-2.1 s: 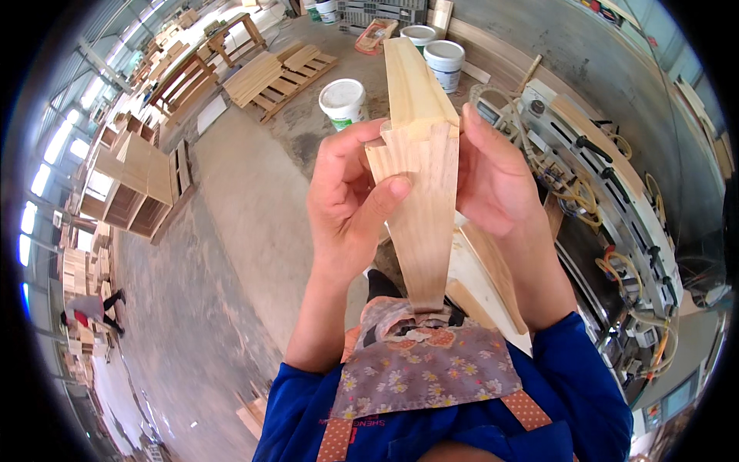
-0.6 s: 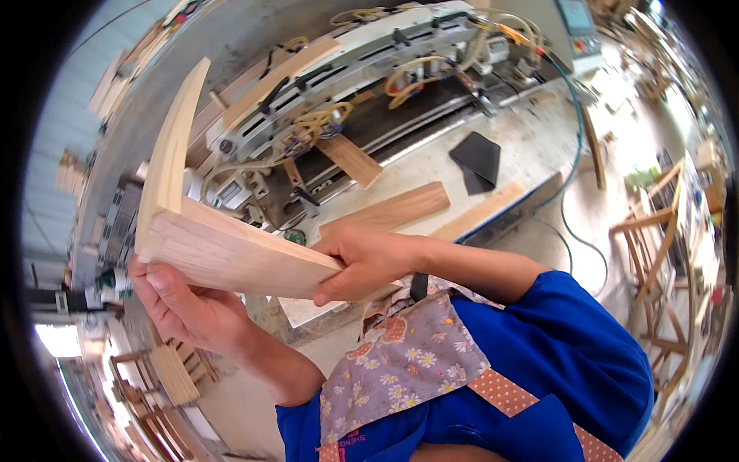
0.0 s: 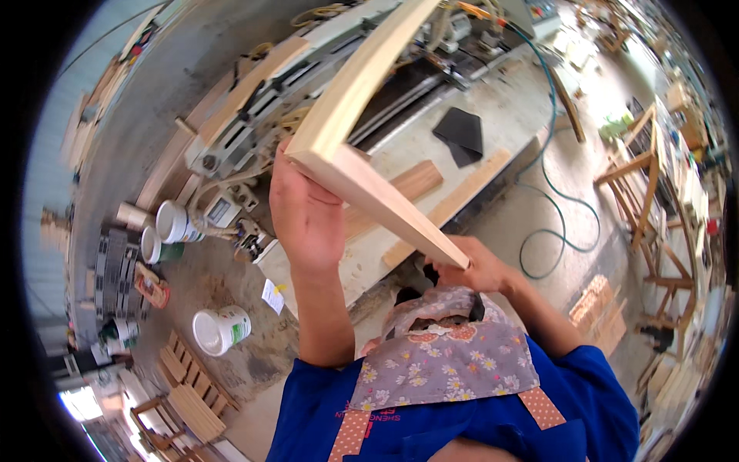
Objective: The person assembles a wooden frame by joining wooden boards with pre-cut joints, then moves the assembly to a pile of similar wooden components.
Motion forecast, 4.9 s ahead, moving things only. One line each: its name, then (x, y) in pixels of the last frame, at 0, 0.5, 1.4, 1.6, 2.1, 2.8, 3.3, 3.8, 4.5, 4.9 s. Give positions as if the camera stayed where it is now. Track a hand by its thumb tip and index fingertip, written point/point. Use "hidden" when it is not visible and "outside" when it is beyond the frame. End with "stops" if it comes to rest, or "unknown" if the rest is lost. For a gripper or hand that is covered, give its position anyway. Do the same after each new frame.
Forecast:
L-shaped joined wooden boards: (329, 162) (414, 202) (429, 149) (429, 153) (414, 153) hidden hidden hidden hidden hidden
left hand: (271, 179)/(316, 142) (415, 201)/(404, 172) (429, 162)/(415, 146) (427, 163)/(414, 143) (414, 171)/(400, 151) (492, 197)/(481, 188) (580, 194)/(577, 190) (654, 189)/(655, 189) (667, 223)/(667, 224) (680, 231)/(679, 232)
right hand: (442, 271)/(431, 258) (528, 226)/(524, 214) (555, 262)/(560, 249) (539, 303)/(542, 297) (531, 321)/(529, 323) (553, 317)/(551, 320) (561, 317)/(560, 317) (594, 282)/(592, 281) (664, 374)/(659, 380) (682, 389)/(679, 394)

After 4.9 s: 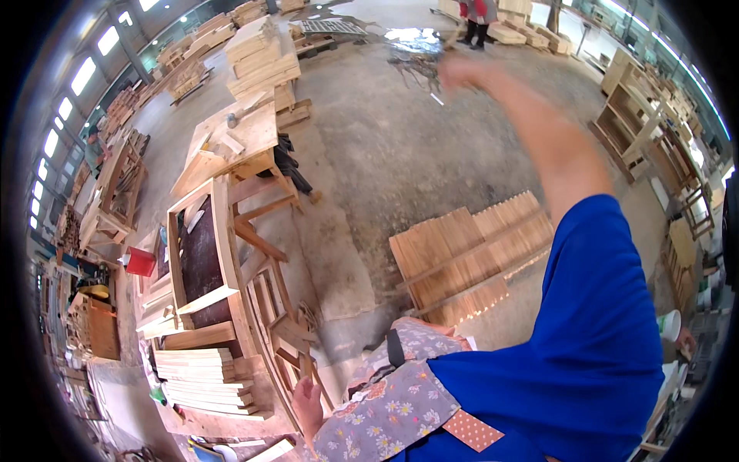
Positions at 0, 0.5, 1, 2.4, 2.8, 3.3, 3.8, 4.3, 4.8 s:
left hand: (318, 392)/(309, 384) (322, 399)/(314, 390) (338, 402)/(329, 393) (339, 392)/(332, 383) stops
right hand: (443, 90)/(444, 86) (428, 89)/(427, 74) (438, 306)/(441, 305) (435, 328)/(433, 326) (439, 336)/(434, 333) (433, 331)/(431, 329) (437, 331)/(435, 328) (432, 330)/(431, 328) (430, 331)/(430, 330)

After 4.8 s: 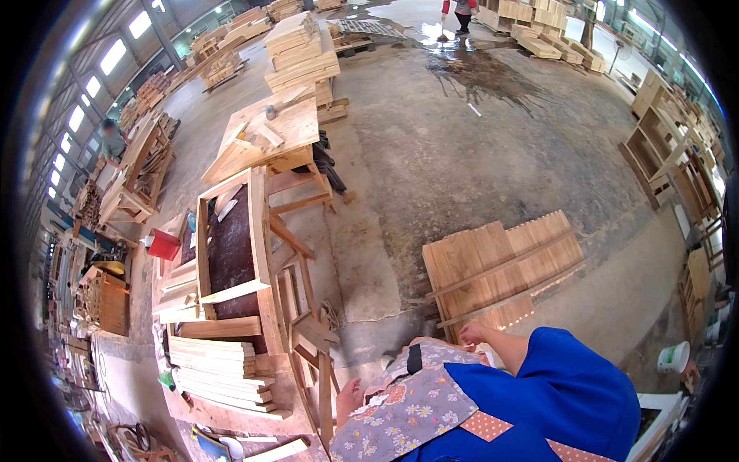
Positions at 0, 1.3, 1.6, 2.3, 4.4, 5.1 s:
left hand: (364, 389)/(357, 380) (344, 362)/(336, 350) (244, 453)/(226, 406) outside (473, 350)/(485, 333) (515, 352)/(523, 337)
right hand: (460, 341)/(459, 339) (472, 336)/(472, 336) (469, 336)/(465, 334) (474, 342)/(474, 340) (467, 445)/(468, 444) (486, 438)/(484, 437)

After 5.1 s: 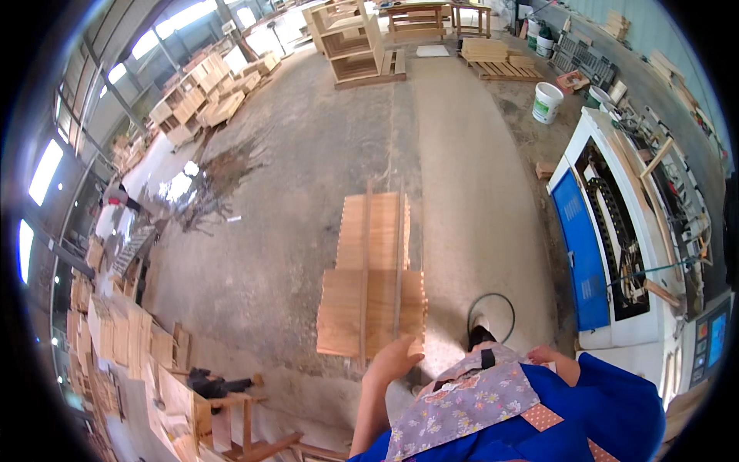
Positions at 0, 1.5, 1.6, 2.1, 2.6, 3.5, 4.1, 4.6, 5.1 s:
left hand: (422, 353)/(414, 335) (495, 143)/(492, 153) (489, 141)/(487, 150) (473, 148)/(474, 154) (457, 183)/(460, 190) (462, 354)/(467, 348) (399, 418)/(405, 411) outside outside
right hand: (527, 356)/(526, 357) (486, 175)/(481, 172) (486, 171)/(480, 169) (478, 172)/(470, 174) (477, 201)/(473, 207) (489, 335)/(488, 336) (395, 397)/(396, 398) (324, 438)/(325, 439) (274, 441)/(275, 443)

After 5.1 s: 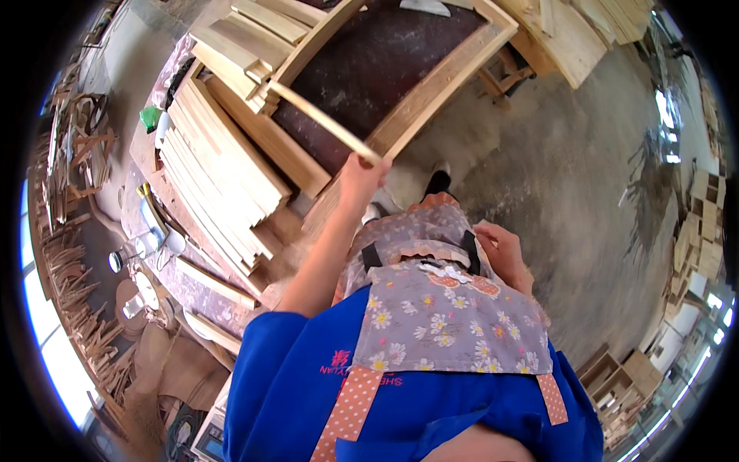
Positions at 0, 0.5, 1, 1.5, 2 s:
rectangular wooden frame with curved rail: (379, 64) (407, 43) (394, 47) (396, 37) (392, 32)
left hand: (386, 160)/(375, 163) (366, 178)/(363, 175) (375, 182)/(371, 179) (369, 182)/(366, 178) (360, 177)/(360, 176)
right hand: (480, 236)/(476, 226) (514, 38)/(512, 33) (510, 39)/(506, 42) (504, 38)/(499, 39) (503, 36)/(490, 32)

